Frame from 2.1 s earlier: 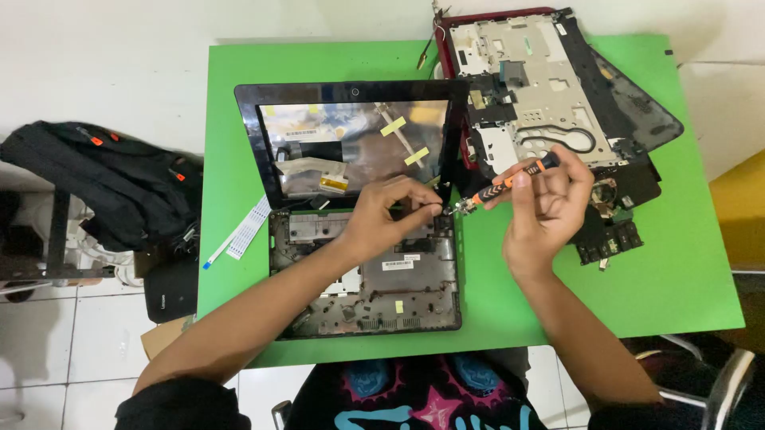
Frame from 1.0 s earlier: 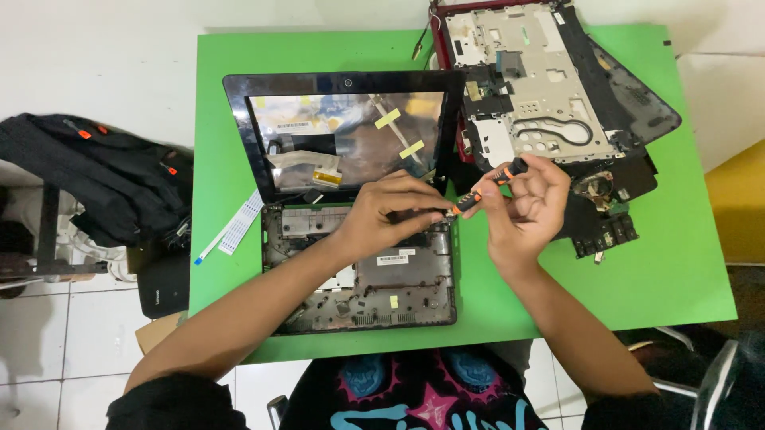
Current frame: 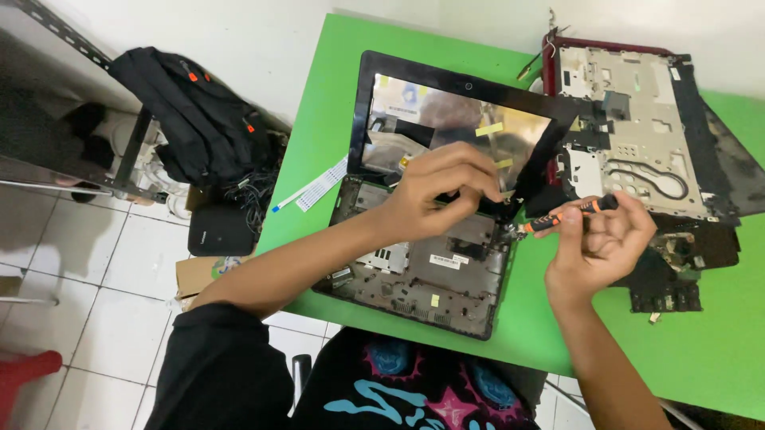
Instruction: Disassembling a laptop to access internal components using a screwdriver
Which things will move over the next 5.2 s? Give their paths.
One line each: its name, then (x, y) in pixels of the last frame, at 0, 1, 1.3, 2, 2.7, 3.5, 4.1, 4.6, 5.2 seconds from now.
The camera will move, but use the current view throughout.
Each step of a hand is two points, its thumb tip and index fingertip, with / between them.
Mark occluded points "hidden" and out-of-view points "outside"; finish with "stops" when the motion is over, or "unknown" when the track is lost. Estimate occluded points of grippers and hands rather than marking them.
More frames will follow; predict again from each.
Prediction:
orange and black screwdriver: (562, 216) (479, 232) (484, 236) (425, 183) (422, 186) (420, 188) (407, 192) (395, 183) (413, 188)
black-framed laptop screen lid: (457, 134) (451, 132) (446, 125) (452, 112) stops
dark gray laptop bottom case: (418, 258) (418, 258) (436, 251) (463, 240) stops
left hand: (482, 183)/(499, 200) (445, 95)/(444, 63) (441, 76)/(438, 52) (414, 76)/(436, 63) (398, 105)/(412, 107) (402, 137)/(419, 143) (402, 157)/(428, 166) (407, 186)/(421, 175) (448, 192)/(405, 171)
right hand: (577, 207)/(618, 198) (481, 219)/(486, 207) (488, 225)/(491, 225) (437, 168)/(431, 170) (413, 188)/(413, 174) (411, 191)/(410, 176) (390, 198)/(393, 186) (385, 189)/(392, 197) (398, 198)/(403, 187)

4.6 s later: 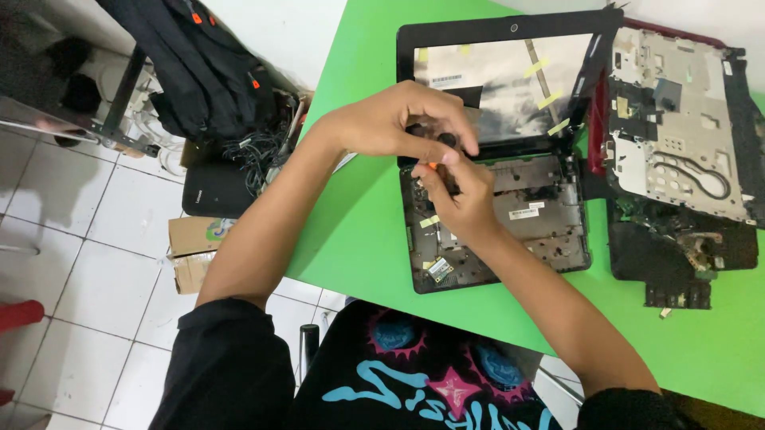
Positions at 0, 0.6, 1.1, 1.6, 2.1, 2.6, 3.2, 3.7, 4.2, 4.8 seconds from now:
orange and black screwdriver: (436, 159) (454, 166) (446, 159) (442, 160) (441, 161) (449, 163) (447, 160) (446, 162) (436, 158) (431, 168)
left hand: (457, 163)/(474, 152) (499, 173)/(454, 147) (461, 144)/(479, 148) (459, 179)/(459, 142) (442, 168)/(452, 142) (456, 165)/(468, 149) (467, 171)/(469, 147) (453, 172)/(458, 140) (452, 163)/(464, 151) (444, 176)/(460, 169)
right hand: (421, 164)/(426, 173) (432, 175)/(438, 163) (440, 171)/(438, 148) (421, 176)/(434, 162) (426, 182)/(435, 162) (429, 176)/(442, 157) (434, 170)/(442, 157) (431, 174)/(439, 160) (437, 172)/(434, 156) (427, 179)/(428, 162)

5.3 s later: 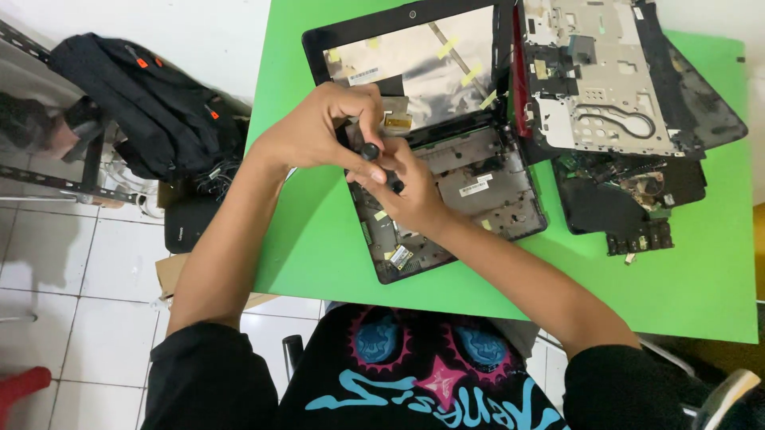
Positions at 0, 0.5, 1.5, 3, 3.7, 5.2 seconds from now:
left hand: (383, 178)/(369, 151) (371, 157)/(383, 151) (371, 155)/(390, 129) (369, 139)/(391, 117) (376, 133)/(400, 123) (393, 162)/(404, 143)
right hand: (361, 176)/(367, 155) (354, 175)/(352, 158) (360, 173)/(360, 169) (368, 167)/(358, 160) (370, 166)/(364, 152) (373, 167)/(374, 152)

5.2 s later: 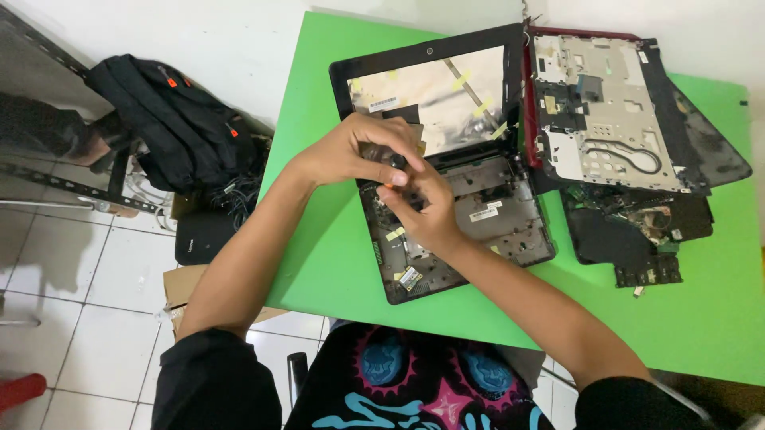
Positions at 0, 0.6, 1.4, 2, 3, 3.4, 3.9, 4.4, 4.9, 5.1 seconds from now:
orange and black screwdriver: (393, 177) (415, 162) (470, 137) (476, 133) (471, 136) (470, 187) (433, 215) (429, 205) (429, 199) (431, 199)
black-framed laptop screen lid: (428, 103) (428, 103) (428, 103) (428, 103) (428, 103) (428, 103) (428, 103) (436, 98) (403, 70) (407, 77)
left hand: (409, 187)/(421, 170) (408, 146)/(429, 132) (410, 155)/(420, 139) (430, 149)/(448, 140) (399, 159)/(398, 154) (413, 215)/(422, 174) (419, 208)/(417, 171) (407, 60)/(397, 40) (361, 26)/(350, 7) (367, 41)/(356, 23)
right hand: (388, 190)/(390, 176) (410, 173)/(408, 155) (470, 140)/(476, 131) (475, 139)/(477, 131) (471, 134)/(475, 128) (462, 186)/(468, 177) (425, 228)/(430, 215) (428, 221)/(426, 208) (430, 210)/(421, 203) (430, 211)/(420, 205)

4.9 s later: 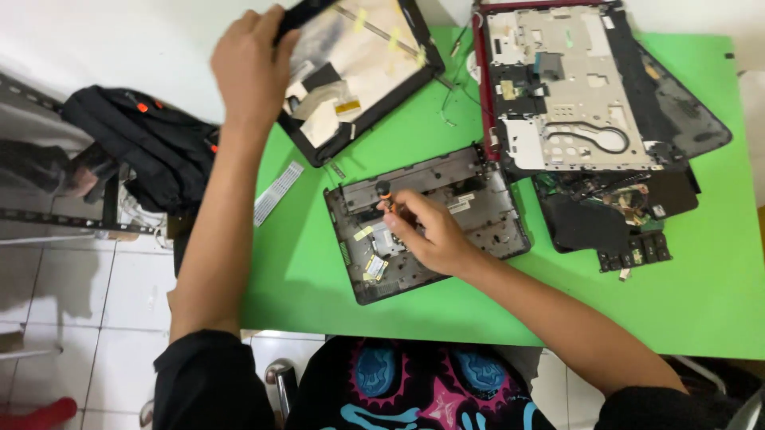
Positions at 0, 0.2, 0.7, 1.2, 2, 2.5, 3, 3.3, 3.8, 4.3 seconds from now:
orange and black screwdriver: (387, 205) (389, 205) (403, 206) (403, 201) (402, 205) stops
black-framed laptop screen lid: (353, 69) (360, 75) (359, 96) stops
left hand: (296, 31)/(281, 12) (308, 45)/(295, 27) (348, 188)/(355, 179) (357, 227)/(352, 230) (333, 184)/(337, 183) (327, 186)/(330, 190) (329, 193)/(329, 191) (328, 191)/(329, 188) (319, 177)/(316, 179) (324, 177)/(322, 169)
right hand: (388, 218)/(380, 210) (388, 219)/(380, 212) (399, 212)/(392, 205) (400, 205)/(395, 198) (400, 206)/(394, 199) (399, 206)/(392, 200) (397, 207)/(391, 201) stops

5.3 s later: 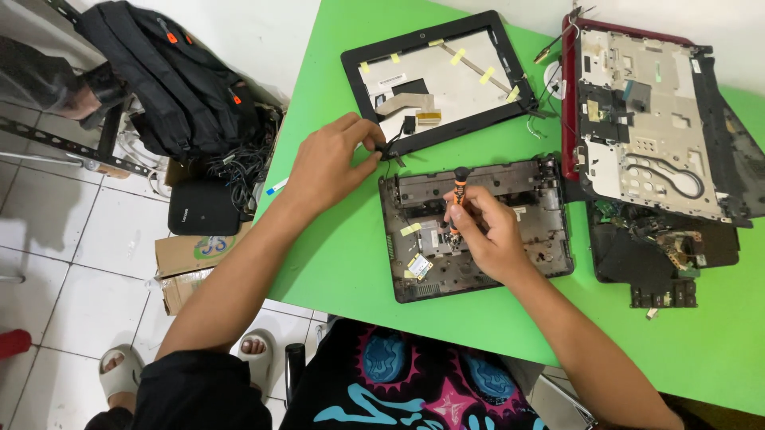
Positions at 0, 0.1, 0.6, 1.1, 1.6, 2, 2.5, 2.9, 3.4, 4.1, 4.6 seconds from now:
orange and black screwdriver: (458, 204) (458, 204) (456, 201) (455, 199) (455, 202) (454, 203) (453, 201) (454, 201) (461, 200) (506, 184) (505, 189)
left hand: (375, 159)/(377, 145) (375, 158)/(378, 141) (397, 167)/(401, 160) (406, 180)/(410, 172) (393, 150)/(397, 147) (390, 159)/(380, 166) (388, 166)/(380, 168) (387, 166)/(382, 166) (415, 185)/(425, 170) (435, 207)/(450, 171) (465, 227)/(469, 184)
right hand: (455, 206)/(446, 198) (454, 206)/(445, 198) (451, 207)/(444, 200) (449, 206)/(444, 209) (451, 206)/(445, 201) (451, 208)/(443, 200) (451, 208)/(443, 201) (450, 208)/(442, 202) (456, 205)/(449, 200) (502, 188)/(504, 179) (513, 190)/(511, 181)

